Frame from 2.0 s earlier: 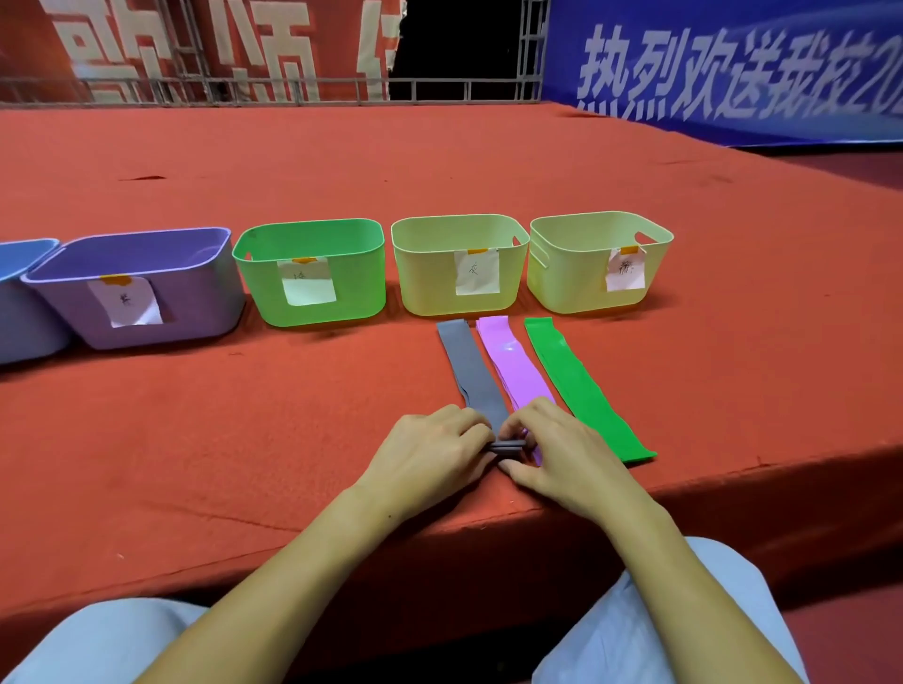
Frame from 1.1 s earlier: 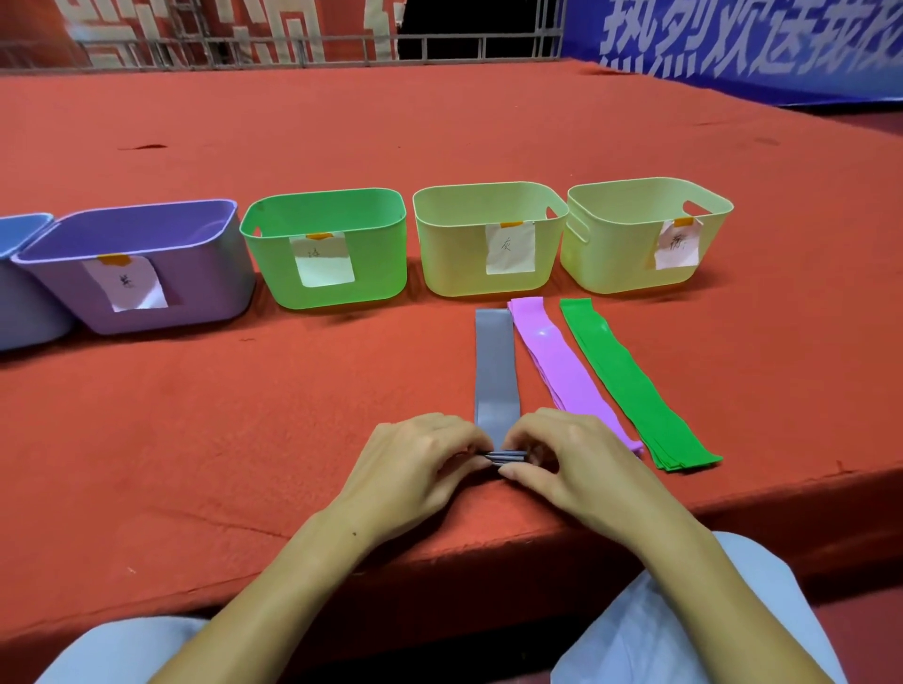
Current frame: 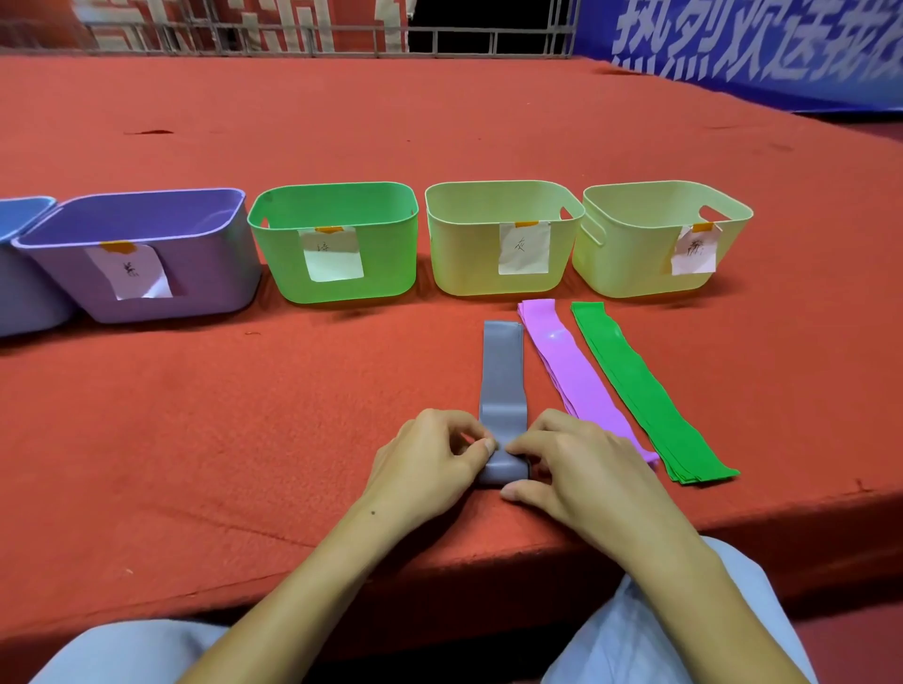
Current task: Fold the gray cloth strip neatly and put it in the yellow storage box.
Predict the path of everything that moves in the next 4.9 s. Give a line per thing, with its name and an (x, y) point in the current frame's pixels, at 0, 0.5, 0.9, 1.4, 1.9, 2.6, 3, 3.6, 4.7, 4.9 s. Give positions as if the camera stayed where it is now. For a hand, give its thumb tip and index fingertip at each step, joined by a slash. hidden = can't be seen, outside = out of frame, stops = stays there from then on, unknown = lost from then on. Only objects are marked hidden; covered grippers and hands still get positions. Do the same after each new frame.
gray cloth strip: (504, 401) (506, 396) (507, 396) (506, 394) (501, 393) (505, 385) (509, 385) (507, 382) (497, 401) (499, 399)
left hand: (486, 438)/(490, 442) (493, 474)/(501, 427) (498, 465)/(501, 434) (496, 444)/(496, 427) (508, 327)/(504, 322) (502, 312)/(493, 294) (483, 434)/(491, 416) (492, 443)/(498, 407) (479, 466)/(490, 416) (478, 459)/(490, 416)
right hand: (497, 487)/(504, 447) (505, 467)/(517, 458) (510, 464)/(514, 432) (497, 464)/(507, 433) (499, 454)/(507, 434) (501, 448)/(508, 432) (501, 443)/(503, 425) (509, 438)/(519, 409) (490, 464)/(494, 418) (495, 464)/(492, 415)

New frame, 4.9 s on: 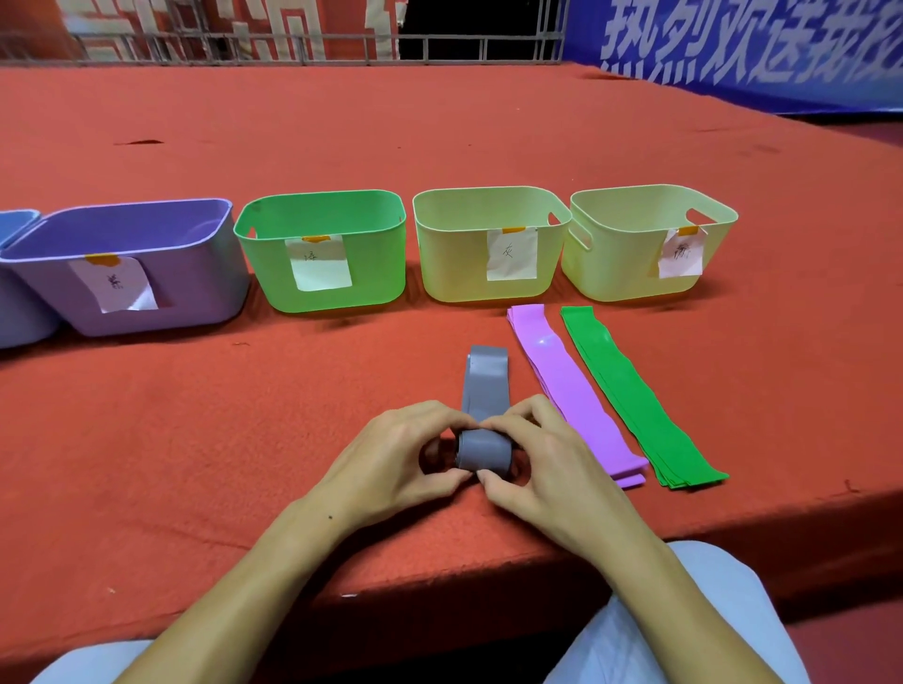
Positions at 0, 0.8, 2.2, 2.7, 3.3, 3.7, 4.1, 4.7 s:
gray cloth strip: (485, 409) (482, 408) (469, 413) (467, 421) (472, 413) (471, 409) (465, 412) (467, 418)
left hand: (466, 470)/(477, 426) (473, 462)/(474, 409) (469, 359)/(463, 356) (457, 362)/(455, 359) (451, 440)/(462, 412) (465, 446)/(457, 399) (454, 441)/(446, 398) (454, 421)/(447, 409)
right hand: (482, 475)/(479, 425) (475, 465)/(479, 418) (465, 462)/(468, 419) (463, 475)/(469, 418) (465, 448)/(476, 384) (467, 428)/(478, 394) (477, 457)/(473, 392) (464, 447)/(470, 385)

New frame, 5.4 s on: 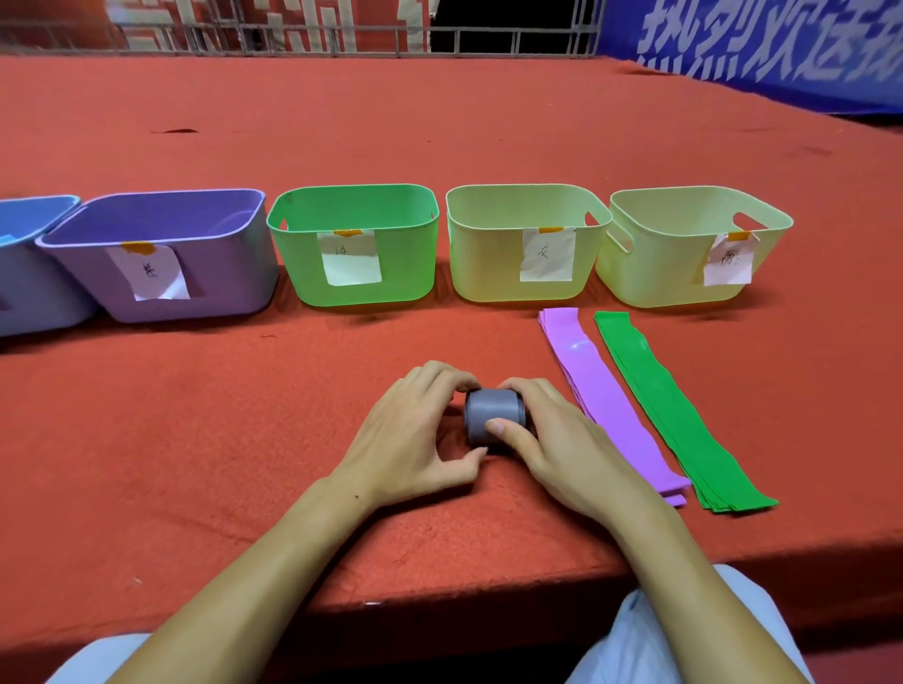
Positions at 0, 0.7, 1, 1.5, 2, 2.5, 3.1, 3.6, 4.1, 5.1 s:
gray cloth strip: (494, 415) (495, 413) (487, 412) (486, 425) (485, 433) (483, 438) (480, 430) (481, 413) (510, 308) (509, 202)
left hand: (479, 450)/(474, 392) (482, 447)/(483, 390) (481, 435)/(481, 386) (480, 440)/(474, 415) (474, 432)/(468, 434) (470, 469)/(481, 390) (475, 461)/(477, 396) (475, 456)/(470, 376) (497, 347)/(488, 279) (506, 214)/(503, 189)
right hand: (494, 423)/(499, 390) (499, 416)/(499, 391) (490, 447)/(493, 381) (489, 465)/(484, 392) (479, 473)/(490, 412) (476, 470)/(503, 435) (481, 460)/(493, 406) (485, 446)/(501, 384) (510, 344)/(526, 265) (513, 218)/(512, 171)

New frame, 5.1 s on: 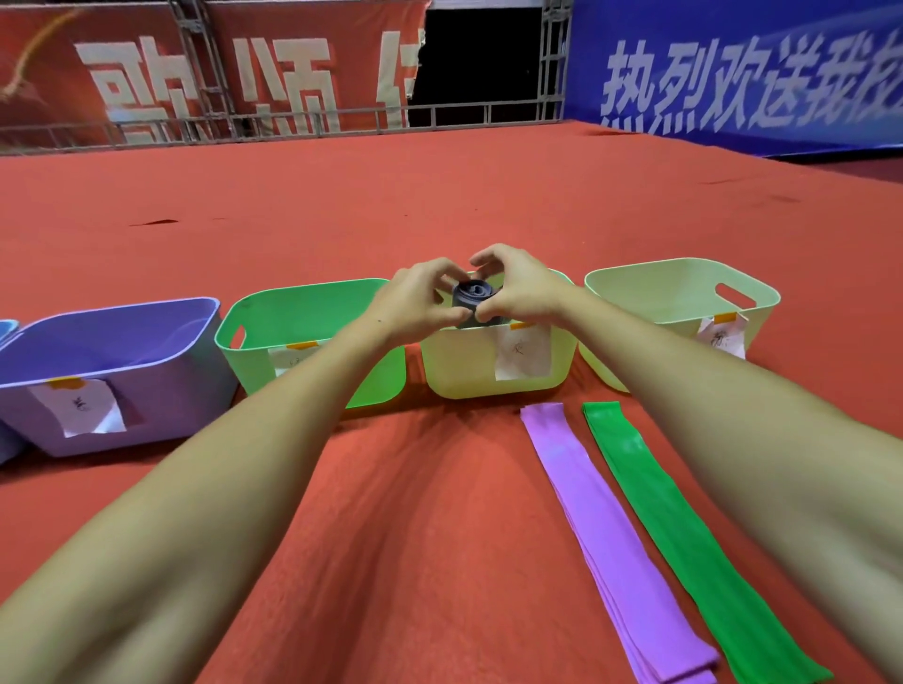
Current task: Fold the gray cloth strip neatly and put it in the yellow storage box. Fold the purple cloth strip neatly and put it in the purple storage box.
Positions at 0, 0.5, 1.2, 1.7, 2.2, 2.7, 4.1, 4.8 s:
gray cloth strip: (476, 299) (473, 322) hidden hidden hidden hidden hidden hidden
purple cloth strip: (602, 529) (602, 529) (602, 529) (602, 529) (600, 520) (590, 511) (573, 552) (576, 547)
left hand: (471, 315)/(468, 285) (460, 319)/(464, 316) (527, 379)/(534, 368) (633, 603)/(646, 578) outside/(648, 658) (646, 683)/(630, 646) (563, 650)/(559, 668) outside/(576, 661)
right hand: (481, 316)/(477, 264) (484, 318)/(475, 291) (563, 383)/(546, 337) (690, 592)/(669, 545) outside/(670, 653) (686, 668)/(667, 635) outside outside/(586, 675)

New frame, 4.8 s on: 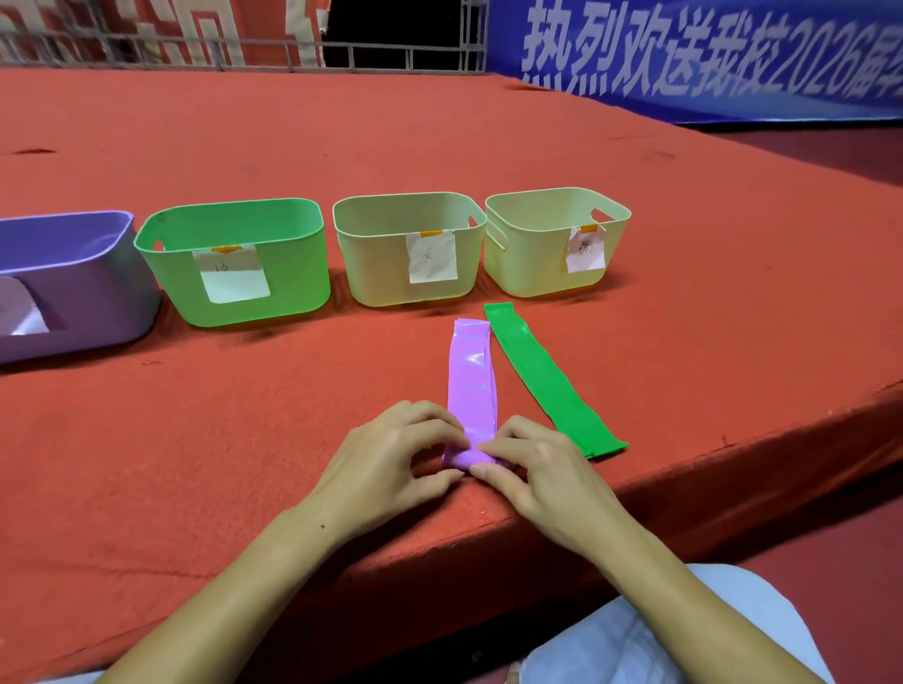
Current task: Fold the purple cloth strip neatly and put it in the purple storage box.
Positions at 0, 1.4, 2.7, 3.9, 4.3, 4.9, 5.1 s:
left hand: (460, 471)/(465, 447) (460, 469)/(458, 433) (463, 447)/(456, 426) (467, 350)/(462, 346) (483, 342)/(469, 343) stops
right hand: (472, 462)/(474, 459) (479, 451)/(488, 443) (478, 460)/(481, 438) (465, 453)/(476, 421) (463, 450)/(479, 423) (467, 440)/(479, 415) (467, 439)/(475, 402)

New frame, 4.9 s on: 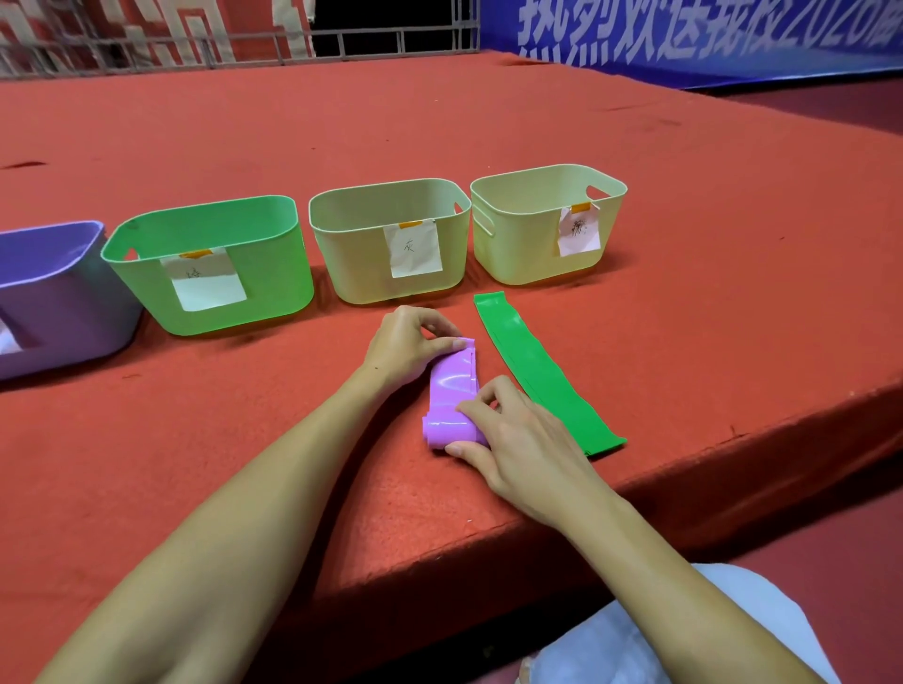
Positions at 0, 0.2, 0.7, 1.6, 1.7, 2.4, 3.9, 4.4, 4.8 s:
purple cloth strip: (451, 396) (449, 396) (449, 387) (450, 384) (448, 383) (451, 377) (435, 417) stops
left hand: (468, 340)/(459, 340) (467, 340)/(458, 338) (461, 326)/(454, 329) (465, 335)/(455, 335) (464, 335)/(455, 335) (435, 364)/(437, 355) (420, 429)/(422, 406) (416, 430)/(424, 396) (427, 440)/(425, 392)
right hand: (450, 445)/(465, 416) (449, 444)/(458, 403) (450, 422)/(454, 400) (444, 416)/(454, 384) (445, 412)/(454, 383) (442, 406)/(454, 373) (443, 448)/(442, 398) (435, 431)/(434, 389) (434, 421)/(437, 388)

